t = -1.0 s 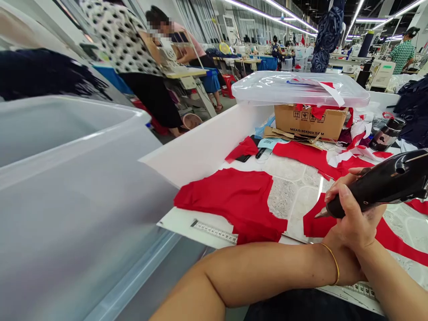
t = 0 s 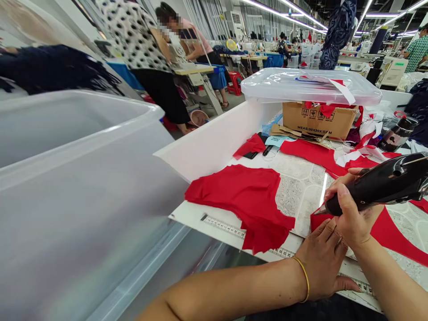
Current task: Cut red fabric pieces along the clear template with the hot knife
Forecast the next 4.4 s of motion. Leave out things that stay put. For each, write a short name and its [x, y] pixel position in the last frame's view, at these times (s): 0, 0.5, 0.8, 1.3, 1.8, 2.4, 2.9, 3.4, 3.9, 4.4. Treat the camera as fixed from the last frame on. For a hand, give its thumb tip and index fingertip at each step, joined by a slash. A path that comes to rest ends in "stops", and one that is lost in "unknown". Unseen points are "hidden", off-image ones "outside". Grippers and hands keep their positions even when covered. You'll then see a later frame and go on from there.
black handheld hot knife: [376, 185] [372, 185] [377, 205] [381, 210] [400, 166] [384, 160] [383, 164] [383, 168] [380, 175] [380, 178]
left hand: [365, 296]/[348, 234] [367, 294]/[352, 236] [368, 299]/[355, 243] [366, 295]/[356, 241] [368, 271]/[354, 220] [368, 272]/[354, 219] [367, 271]/[352, 220] [366, 270]/[352, 223] [366, 268]/[353, 222] [367, 266]/[357, 220]
right hand: [336, 184]/[348, 176] [331, 185]/[341, 179] [344, 201]/[355, 186] [339, 204]/[350, 194] [365, 163]/[375, 160] [353, 158]/[363, 153] unknown

